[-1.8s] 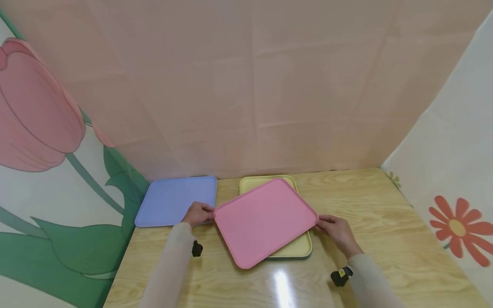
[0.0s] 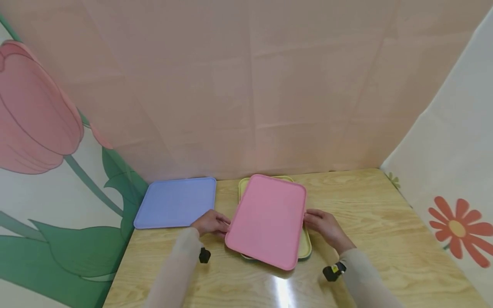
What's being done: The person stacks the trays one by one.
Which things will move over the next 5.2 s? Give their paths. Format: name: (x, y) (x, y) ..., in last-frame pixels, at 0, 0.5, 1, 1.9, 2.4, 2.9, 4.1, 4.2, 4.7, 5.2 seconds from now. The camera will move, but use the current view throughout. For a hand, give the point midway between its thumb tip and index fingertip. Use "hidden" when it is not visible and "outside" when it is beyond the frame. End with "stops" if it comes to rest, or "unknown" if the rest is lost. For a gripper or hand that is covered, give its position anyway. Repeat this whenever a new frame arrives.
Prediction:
blue tray: (176, 203) (176, 203) (176, 203) (176, 203) (176, 203) (176, 203) (177, 202) (177, 203) (180, 205) (185, 212)
left hand: (239, 228) (244, 231) (248, 235) (249, 236) (249, 235) (249, 230) (222, 218) (221, 219) (221, 226) (218, 231)
right hand: (315, 214) (316, 212) (314, 206) (312, 204) (312, 204) (311, 204) (302, 201) (300, 201) (271, 211) (248, 218)

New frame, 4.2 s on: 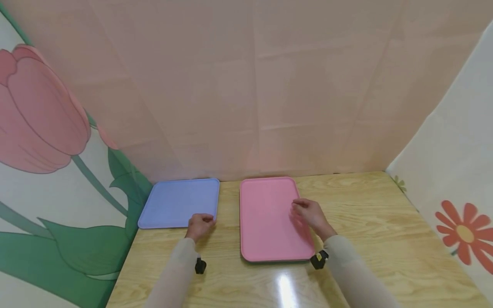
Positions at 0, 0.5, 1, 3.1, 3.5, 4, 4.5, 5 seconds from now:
blue tray: (180, 204) (183, 206) (188, 213) (188, 212) (188, 212) (191, 209) (197, 206) (206, 205)
left hand: (223, 220) (224, 227) (220, 232) unknown
right hand: (302, 203) (273, 213) (250, 220) (231, 225) (233, 223) (238, 221) (246, 219) (254, 220)

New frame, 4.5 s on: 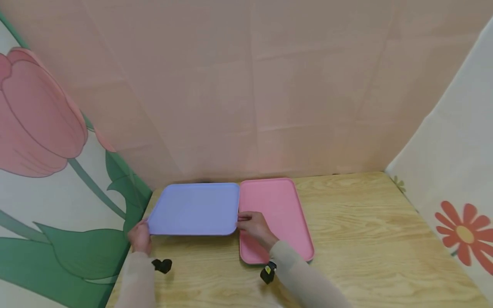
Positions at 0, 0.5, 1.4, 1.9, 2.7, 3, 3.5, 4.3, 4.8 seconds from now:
blue tray: (196, 208) (204, 207) (224, 206) (234, 208) (250, 207) (256, 208) (260, 210) (265, 220) (267, 220)
left hand: (155, 221) (163, 216) (184, 209) (194, 207) (208, 199) (213, 198) (217, 195) (228, 206) (241, 224)
right hand: (245, 221) (253, 222) (276, 212) (290, 201) (308, 200) (315, 203) (320, 212) (325, 220) (312, 200)

